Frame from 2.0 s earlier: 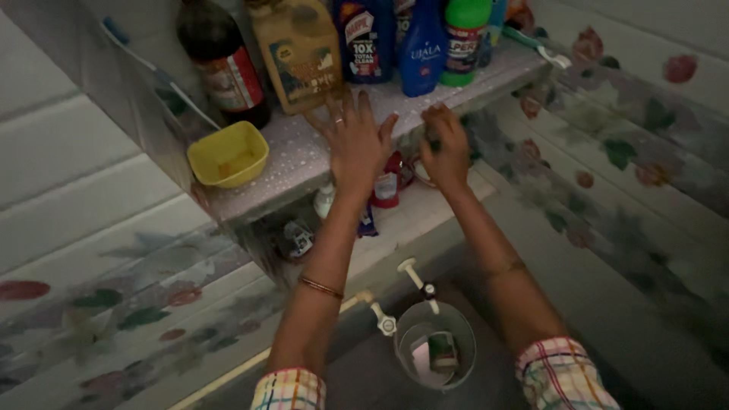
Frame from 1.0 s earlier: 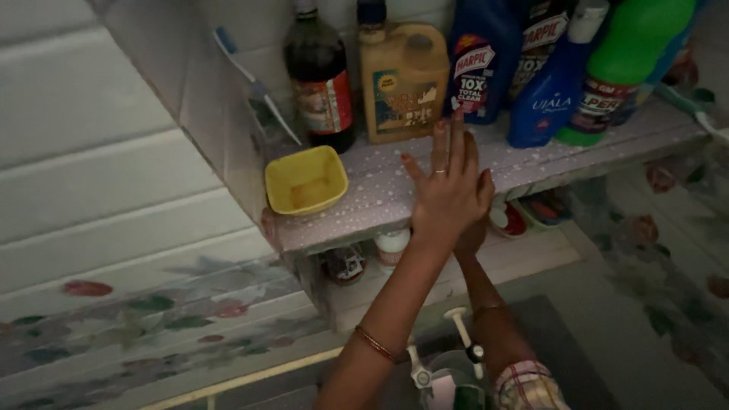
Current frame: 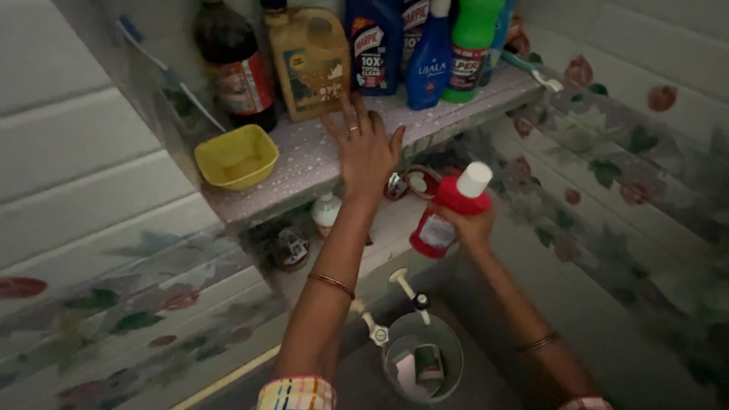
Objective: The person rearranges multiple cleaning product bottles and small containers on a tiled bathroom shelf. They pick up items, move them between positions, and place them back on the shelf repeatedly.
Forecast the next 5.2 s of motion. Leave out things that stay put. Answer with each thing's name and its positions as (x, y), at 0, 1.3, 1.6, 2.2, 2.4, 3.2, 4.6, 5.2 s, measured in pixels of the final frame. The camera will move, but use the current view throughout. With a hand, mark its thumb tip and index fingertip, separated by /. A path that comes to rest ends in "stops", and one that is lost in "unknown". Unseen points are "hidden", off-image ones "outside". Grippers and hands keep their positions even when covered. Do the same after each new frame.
red Harpic cleaner bottle: (449, 212) (423, 51) (425, 58) (449, 52) (456, 46) (456, 40) (437, 39) (435, 43)
blue Ujala bottle: (431, 64) hidden hidden hidden hidden (379, 64) stops
left hand: (399, 128)/(368, 117) (387, 133)/(368, 107) (389, 131)/(367, 105) (390, 118)/(365, 99) (398, 107)/(378, 76) (371, 86)/(357, 61) (362, 102)/(355, 70) (365, 88)/(338, 66)
right hand: (437, 209)/(453, 189) (400, 73)/(426, 50) (400, 93)/(417, 74) (417, 104)/(430, 85) (425, 103)/(441, 82) (425, 102)/(452, 78) (432, 113)/(441, 81) (416, 155)/(412, 136)

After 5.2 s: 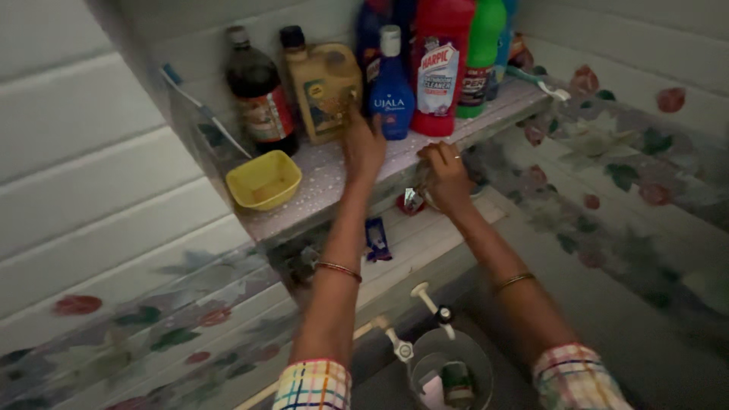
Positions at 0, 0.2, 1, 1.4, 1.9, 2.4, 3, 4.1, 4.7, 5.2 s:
white Wonder Clean bottle: (348, 229) (348, 229) (348, 229) (356, 236) (370, 266) (423, 318) (469, 265) (360, 83) (353, 87) (345, 89)
left hand: (377, 113)/(352, 95) (372, 111)/(356, 105) (385, 246)/(393, 218) (368, 221)/(345, 210) (391, 260)/(380, 249) (437, 276)/(431, 271) (525, 266)/(502, 242) (384, 156)/(333, 109) (368, 155)/(321, 109) (362, 158)/(322, 108)
right hand: (429, 170)/(423, 153) (425, 165)/(421, 155) (423, 165)/(420, 153) (425, 165)/(424, 154) (427, 171)/(419, 151) (436, 322)/(424, 276) (434, 224)/(428, 206) (350, 131)/(380, 91) (349, 139)/(379, 94) (358, 149)/(370, 116)

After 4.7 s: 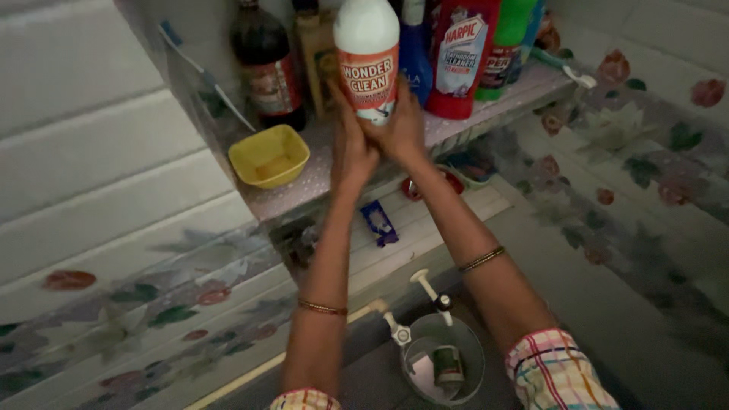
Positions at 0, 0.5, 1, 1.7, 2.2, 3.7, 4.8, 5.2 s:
white Wonder Clean bottle: (368, 59) (360, 60) (355, 53) (358, 61) stops
left hand: (376, 136)/(330, 83) (370, 138)/(330, 81) (368, 126)/(329, 85) (396, 129)/(358, 87) (428, 132)/(423, 87) (435, 133)/(411, 92) (437, 173)/(429, 117) (437, 168)/(420, 124)
right hand: (358, 117)/(393, 70) (366, 129)/(381, 94) (370, 129)/(385, 93) (426, 162)/(424, 137) (435, 164)/(430, 144) (465, 125)/(478, 92) (388, 224)/(393, 211) (374, 236)/(387, 226)

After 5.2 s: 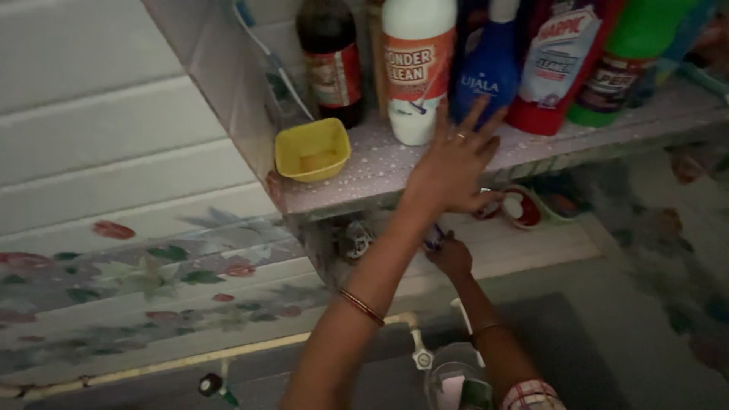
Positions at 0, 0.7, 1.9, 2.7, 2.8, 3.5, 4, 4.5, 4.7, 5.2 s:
blue-purple soap packet: (435, 237) (490, 255) (514, 147) (517, 135) (516, 137) (521, 134) stops
left hand: (501, 198)/(494, 141) (496, 207)/(526, 166) (485, 149)/(486, 102) (457, 153)/(478, 90) (460, 151)/(479, 89) (464, 155)/(473, 93) (473, 140)/(464, 99) (465, 163)/(473, 126) (488, 156)/(474, 108) (506, 184)/(480, 111)
right hand: (422, 246)/(440, 238) (489, 268)/(482, 261) (558, 153)/(577, 150) (542, 154)/(559, 143) (543, 154)/(557, 146) (516, 193)/(513, 162) (514, 196)/(513, 161) (513, 202)/(516, 161) (513, 211)/(520, 175) (428, 246)/(449, 222)

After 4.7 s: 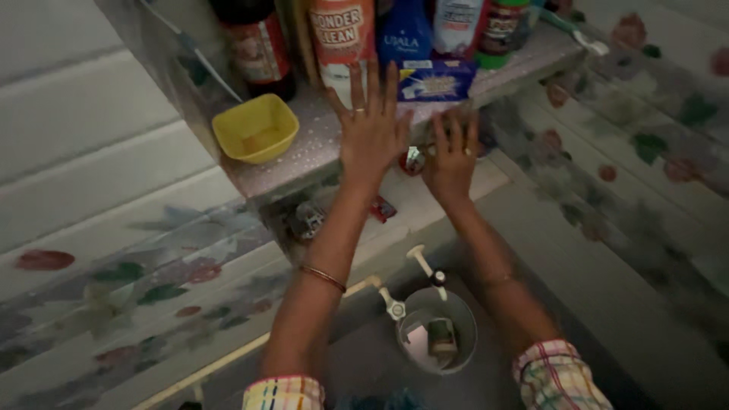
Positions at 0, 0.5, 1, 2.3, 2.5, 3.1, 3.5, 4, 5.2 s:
small red soap box: (383, 208) hidden hidden (461, 244) (442, 226) (377, 109) (381, 107) (384, 106) (369, 110)
left hand: (410, 107)/(390, 64) (430, 129)/(395, 65) (430, 129)/(398, 66) (441, 264)/(436, 229) (420, 234)/(415, 211) (360, 100)/(345, 82) (358, 118)/(352, 85) (378, 119)/(381, 85) (354, 137)/(331, 109)
right hand: (439, 155)/(438, 121) (370, 210)/(383, 183) (366, 208)/(381, 187) (454, 233)/(468, 227) (450, 233)/(463, 214) (434, 236)/(445, 204) (454, 247)/(465, 216) (423, 177)/(435, 149) (405, 153)/(412, 100)

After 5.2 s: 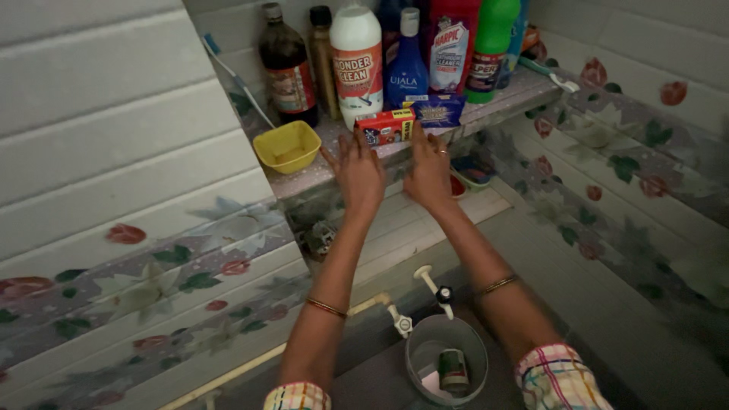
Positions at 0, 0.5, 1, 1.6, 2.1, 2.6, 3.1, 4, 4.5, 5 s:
green cleaner bottle: (492, 44) (492, 44) (492, 44) (492, 44) (492, 44) (492, 44) (492, 44) (492, 44) (492, 44) (488, 19)
left hand: (373, 152)/(355, 131) (424, 140)/(421, 115) (430, 133)/(409, 95) (432, 143)/(409, 101) (430, 147)/(416, 104) (423, 148)/(413, 108) (425, 148)/(416, 109) (425, 149)/(413, 110) (426, 147)/(417, 109) (427, 150)/(420, 110)
right hand: (414, 167)/(419, 123) (436, 171)/(442, 134) (455, 119)/(472, 95) (456, 115)/(469, 92) (485, 102)/(506, 86) (479, 126)/(472, 111) (526, 138)/(521, 122) (482, 228)/(489, 211) (491, 150)/(498, 141) (467, 71)/(497, 47)

